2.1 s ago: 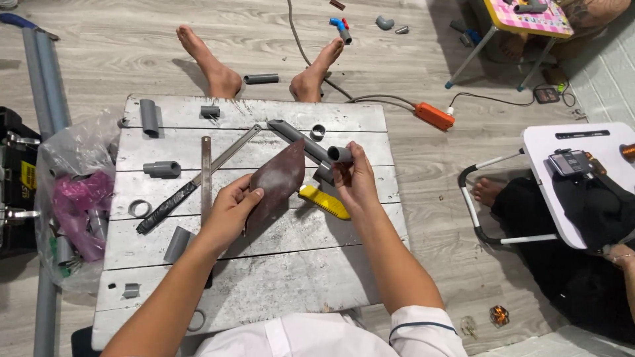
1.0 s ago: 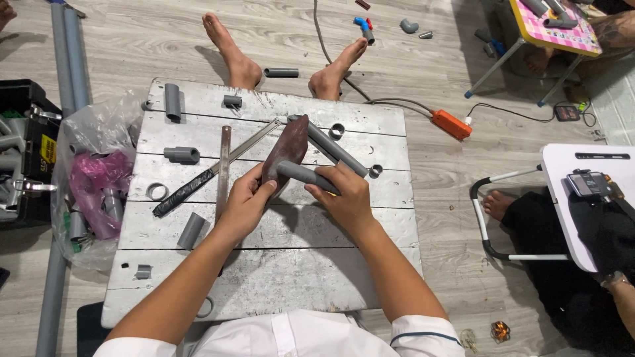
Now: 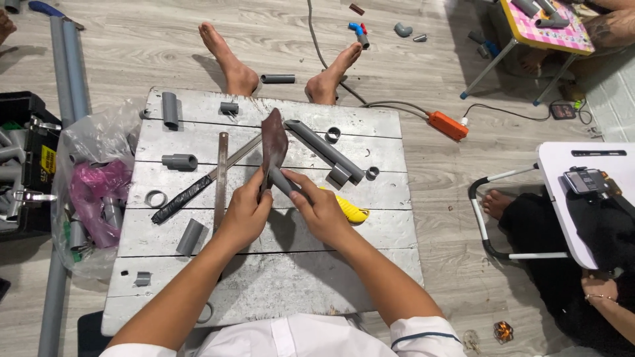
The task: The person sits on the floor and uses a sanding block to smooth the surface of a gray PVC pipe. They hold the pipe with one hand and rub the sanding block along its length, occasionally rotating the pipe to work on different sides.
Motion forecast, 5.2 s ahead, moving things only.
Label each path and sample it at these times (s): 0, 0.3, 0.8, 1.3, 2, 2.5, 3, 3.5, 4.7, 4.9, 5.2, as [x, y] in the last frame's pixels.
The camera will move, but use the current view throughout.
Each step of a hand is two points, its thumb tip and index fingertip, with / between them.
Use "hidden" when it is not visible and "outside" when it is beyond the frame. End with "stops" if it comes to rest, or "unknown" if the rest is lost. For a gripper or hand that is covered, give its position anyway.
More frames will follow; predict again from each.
gray PVC pipe: [288, 187] [283, 186] [279, 186] [271, 190] [275, 189] [342, 162] [335, 174] [321, 181] [289, 184] [291, 178] [286, 189]
reddish-brown sandpaper: [273, 149] [267, 149] [266, 154] [267, 159] [268, 155] [296, 180] [290, 192] [284, 194] [266, 174] stops
left hand: [265, 194]/[267, 160] [258, 194]/[264, 160] [255, 194]/[258, 161] [252, 196]/[257, 162] [253, 198]/[262, 161] [276, 211]/[283, 175] [277, 201]/[285, 175] [271, 187]/[282, 170] [256, 180]/[269, 202] [256, 181]/[270, 202] [250, 179]/[268, 195]
right hand: [293, 196]/[281, 172] [288, 196]/[280, 172] [284, 199]/[275, 173] [278, 204]/[270, 181] [285, 203]/[274, 180] [313, 173]/[329, 170] [308, 186]/[323, 186] [299, 193]/[309, 190] [286, 197]/[285, 169] [288, 191]/[287, 164] [282, 200]/[279, 177]

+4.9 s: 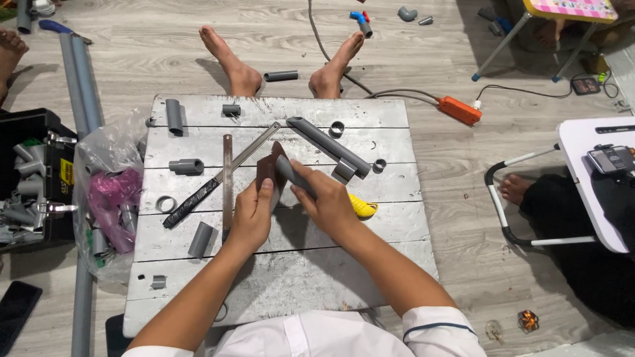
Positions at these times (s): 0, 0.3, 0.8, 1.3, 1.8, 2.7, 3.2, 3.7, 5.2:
gray PVC pipe: [296, 177] [291, 188] [282, 188] [277, 192] [273, 194] [290, 172] [288, 172] [285, 174] [283, 182]
reddish-brown sandpaper: [271, 174] [271, 172] [268, 173] [267, 177] [265, 174] [264, 185] [264, 188] [261, 185] [263, 191]
left hand: [262, 181]/[277, 201] [256, 179]/[274, 194] [253, 176]/[271, 189] [246, 180]/[263, 182] [245, 177]/[260, 180] [246, 185]/[264, 190] [254, 181]/[262, 205] [253, 183]/[259, 204] [257, 183]/[271, 192]
right hand: [293, 189]/[291, 162] [288, 199]/[284, 176] [281, 201]/[279, 182] [281, 205]/[275, 179] [281, 207]/[277, 182] [292, 185]/[288, 157] [291, 186]/[292, 157] [293, 188]/[290, 162] [287, 196]/[282, 170]

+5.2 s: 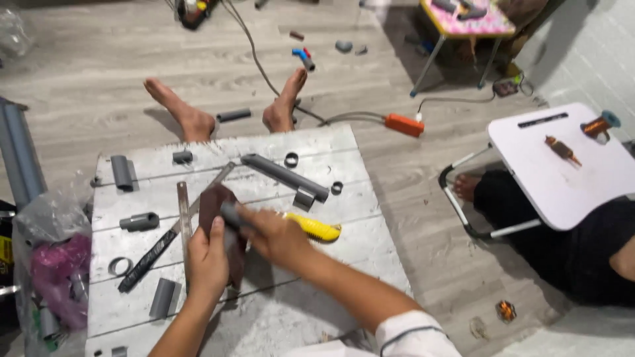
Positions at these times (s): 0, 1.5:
left hand: [215, 225]/[231, 231] [209, 229]/[221, 253]

